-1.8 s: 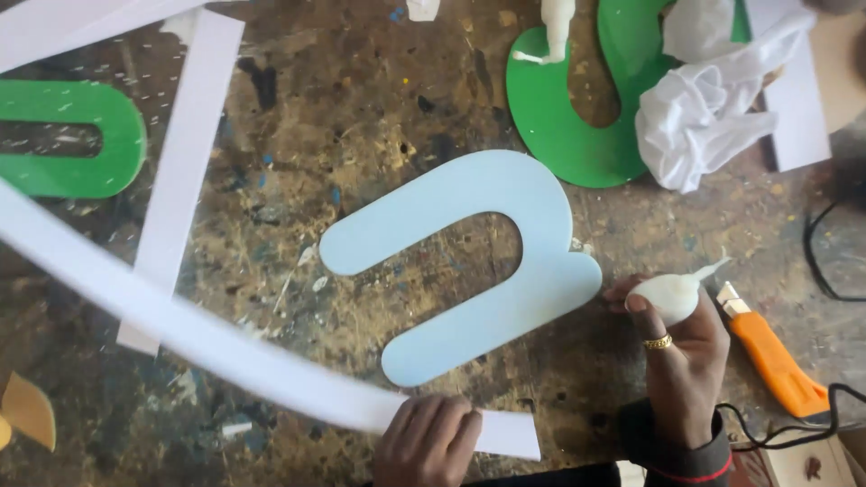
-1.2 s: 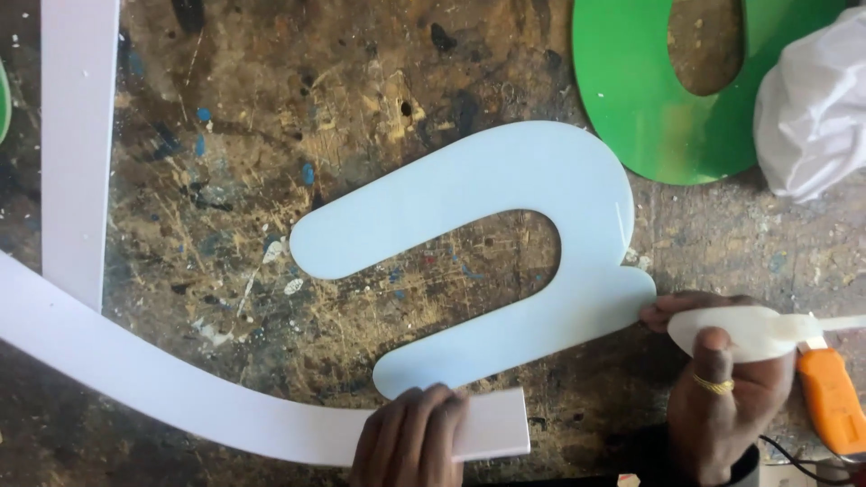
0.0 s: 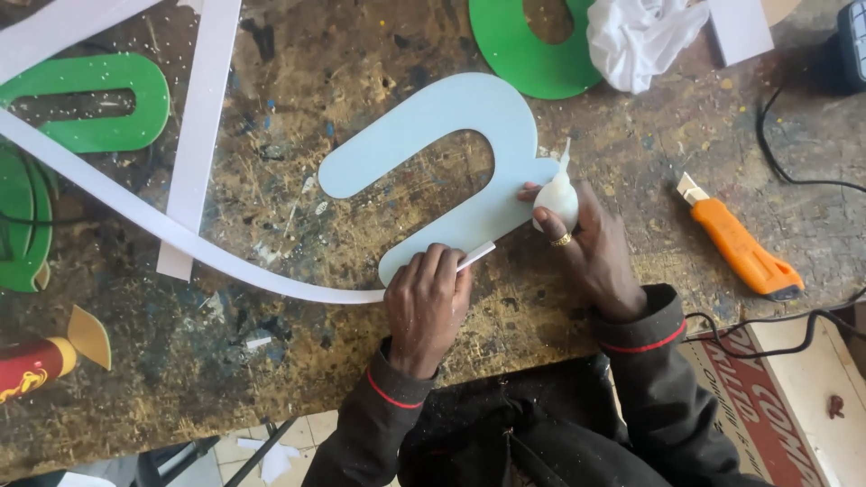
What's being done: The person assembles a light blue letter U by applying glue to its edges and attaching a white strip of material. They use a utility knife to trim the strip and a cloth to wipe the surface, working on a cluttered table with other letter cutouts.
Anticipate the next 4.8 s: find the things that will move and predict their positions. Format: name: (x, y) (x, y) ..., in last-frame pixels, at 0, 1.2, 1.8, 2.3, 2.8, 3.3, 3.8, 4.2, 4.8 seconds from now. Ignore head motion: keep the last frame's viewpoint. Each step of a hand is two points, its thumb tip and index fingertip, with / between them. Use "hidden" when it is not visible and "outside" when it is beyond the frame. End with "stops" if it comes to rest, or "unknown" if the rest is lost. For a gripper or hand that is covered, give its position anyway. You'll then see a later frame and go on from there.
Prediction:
long flexible white strip: (216, 257) (223, 263) (249, 263) (257, 269) stops
small white glue bottle: (556, 203) (524, 123) (501, 171) (494, 179) stops
left hand: (464, 263)/(459, 263) (456, 262)/(447, 270) (449, 254)/(445, 274) stops
right hand: (520, 203)/(542, 191) (518, 119)/(513, 118) (475, 172)/(486, 179) (470, 185)/(480, 186) stops

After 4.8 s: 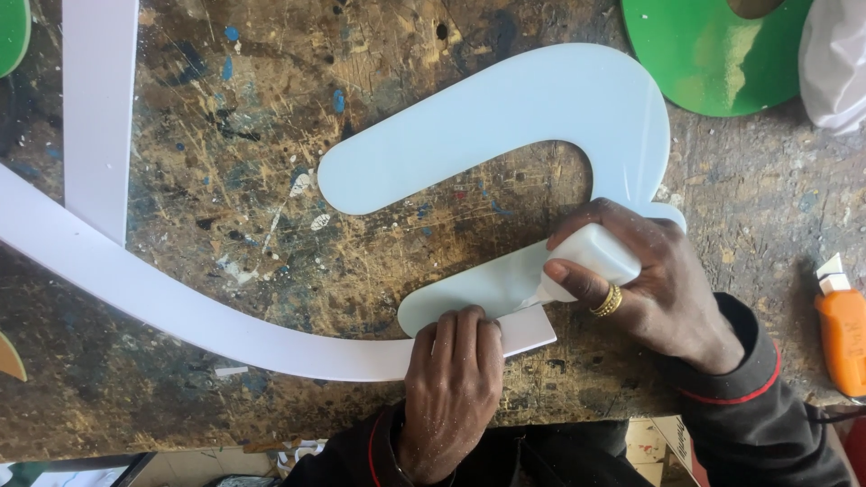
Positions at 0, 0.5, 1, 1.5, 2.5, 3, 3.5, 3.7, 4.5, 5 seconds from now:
long flexible white strip: (223, 330) (222, 330) (217, 329) (182, 338) (74, 310) (126, 319) (141, 339) (147, 340) stops
small white glue bottle: (590, 261) (614, 252) (669, 233) (856, 229) (764, 239) stops
left hand: (491, 320)/(486, 341) (488, 320)/(484, 340) (488, 324)/(481, 347) (485, 314)/(477, 342) (502, 313)/(483, 327) (500, 301)/(480, 310) (496, 308)/(486, 314) (492, 308)/(487, 312) (473, 318)/(470, 314) (448, 327)/(435, 331)
right hand: (552, 270)/(558, 254) (573, 261)/(583, 248) (657, 232)/(639, 216) (796, 246)/outside (560, 292)/(610, 223) (573, 322)/(579, 285) (553, 329)/(548, 329) (558, 326)/(556, 335) (560, 322)/(549, 332) (559, 322)/(546, 330)

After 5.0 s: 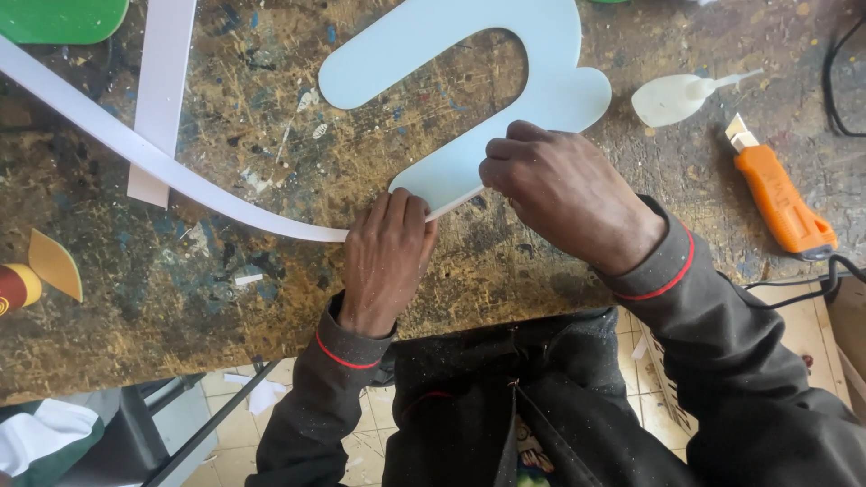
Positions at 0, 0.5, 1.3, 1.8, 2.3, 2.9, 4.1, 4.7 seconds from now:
light blue letter cutout: (551, 41) (549, 38) (550, 41) (548, 37) (545, 33) (546, 18) stops
long flexible white strip: (189, 184) (189, 180) (190, 176) (183, 175) (180, 175) (212, 190) (233, 207) (231, 208)
small white glue bottle: (670, 100) (670, 100) (670, 100) (670, 100) (677, 88) (482, 109) (458, 139) (549, 89)
left hand: (428, 217)/(417, 221) (432, 215)/(419, 214) (432, 215)/(418, 217) (428, 216)/(416, 224) (426, 210)/(415, 225) (423, 216)/(419, 231) (431, 226)/(426, 230) (424, 220)/(419, 239)
right hand: (512, 184)/(504, 194) (504, 171)/(514, 191) (502, 178)/(518, 196) (568, 176)/(595, 130) (649, 90)/(685, 58) (450, 109)/(451, 108) (427, 136)/(434, 136) (522, 90)/(527, 79)

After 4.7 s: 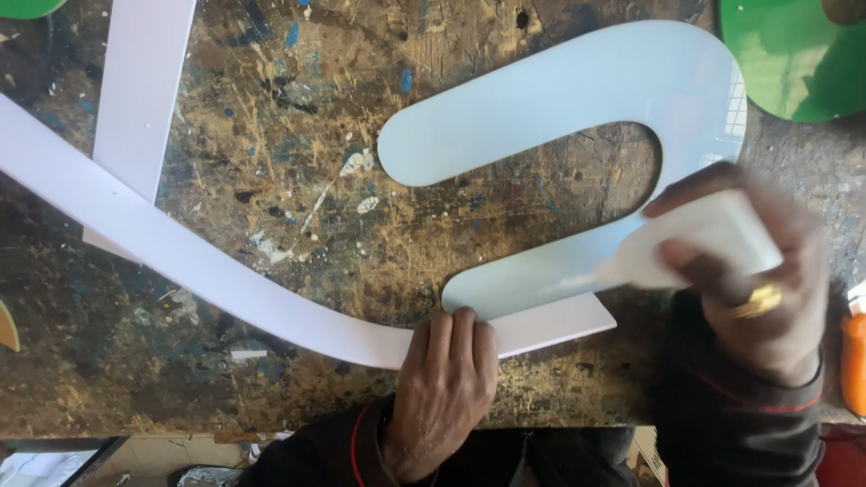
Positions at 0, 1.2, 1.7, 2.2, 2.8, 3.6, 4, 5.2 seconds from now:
light blue letter cutout: (698, 127) (710, 157) (698, 148) (712, 126) (725, 74) (734, 134) (741, 136) (761, 155)
long flexible white strip: (237, 289) (174, 287) (156, 283) (166, 271) (176, 286) (229, 313) (212, 306) (183, 326)
small white glue bottle: (697, 241) outside stops
green letter S cutout: (796, 65) (796, 65) outside hidden hidden hidden hidden hidden
left hand: (480, 325)/(473, 349) (490, 316)/(472, 334) (490, 317)/(476, 335) (507, 303)/(493, 323) (535, 279)/(524, 302) (535, 283)/(528, 313) (521, 293)/(519, 303) (470, 339)/(502, 328)
right hand: (673, 250)/(670, 217) (729, 226)/(825, 151) (738, 124)/(829, 36) (646, 195)/(719, 128) (672, 152)/(730, 67) (586, 296)/(613, 326) (600, 290)/(595, 313) (602, 299)/(590, 311)

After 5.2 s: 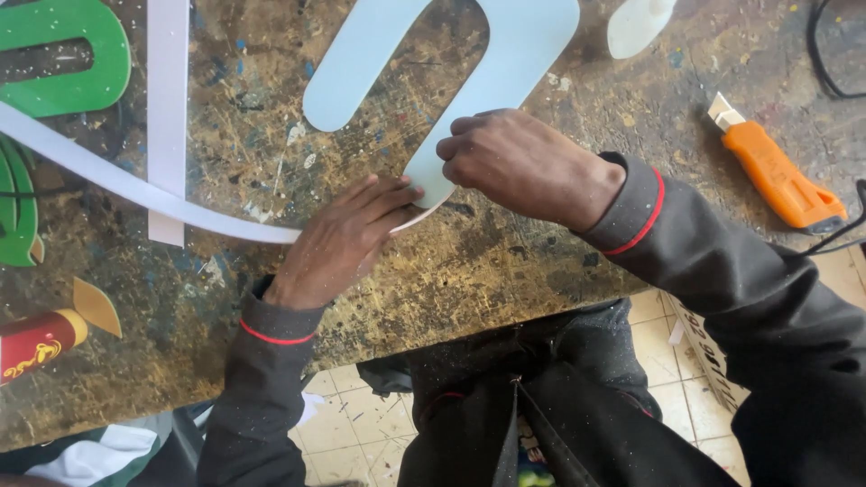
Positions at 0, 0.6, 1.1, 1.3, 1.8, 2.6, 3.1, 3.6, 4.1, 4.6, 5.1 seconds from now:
light blue letter cutout: (521, 16) (513, 26) (464, 37) (442, 35) (444, 32) (444, 41) (443, 55) (440, 67) (441, 87) stops
long flexible white strip: (169, 204) (176, 181) (193, 169) (196, 159) (213, 156) (220, 156) (222, 163) (222, 164) (227, 173) (229, 179) (239, 180)
left hand: (391, 229)/(416, 216) (388, 220)/(411, 216) (396, 218)/(424, 208) (411, 219)/(432, 208) (432, 216)/(441, 207) (430, 202)/(445, 199) (433, 202)/(444, 199) (430, 203)/(443, 203) (443, 221)/(443, 190) (446, 211)/(437, 183) (446, 204)/(438, 182)
right hand: (478, 169)/(477, 184) (480, 169)/(475, 181) (459, 164)/(484, 175) (469, 156)/(487, 164) (471, 153)/(486, 161) (470, 155)/(486, 166) (472, 151)/(494, 169) (470, 178)/(477, 183) (461, 193)/(480, 199) (462, 199)/(486, 199) (466, 198)/(492, 201)

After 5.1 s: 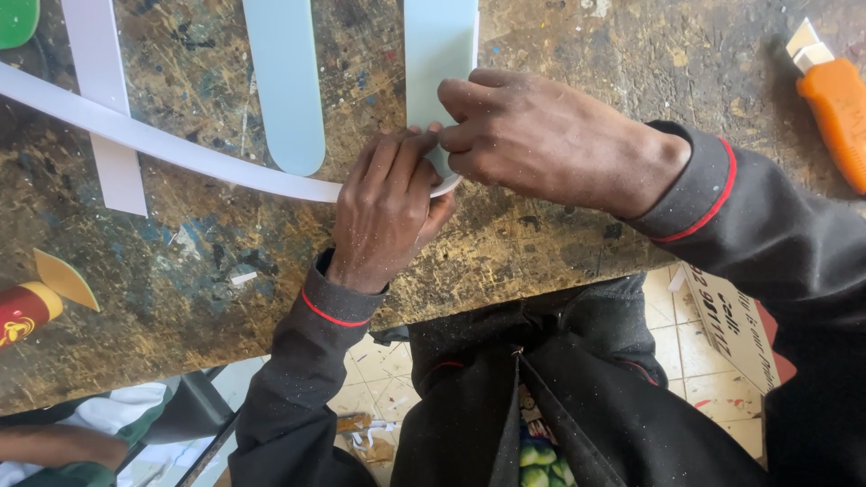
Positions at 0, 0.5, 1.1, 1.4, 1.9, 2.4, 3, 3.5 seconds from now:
light blue letter cutout: (440, 27) (438, 31) (434, 41) (432, 40) (434, 42) (435, 45) stops
long flexible white strip: (187, 153) (195, 170) (197, 169) (203, 169) (206, 168) stops
left hand: (446, 172)/(435, 146) (449, 172)/(437, 148) (452, 169)/(435, 147) (448, 169)/(450, 152) (449, 169)/(450, 161) (451, 167)/(453, 157) (455, 167)/(440, 165) (452, 168)/(438, 168)

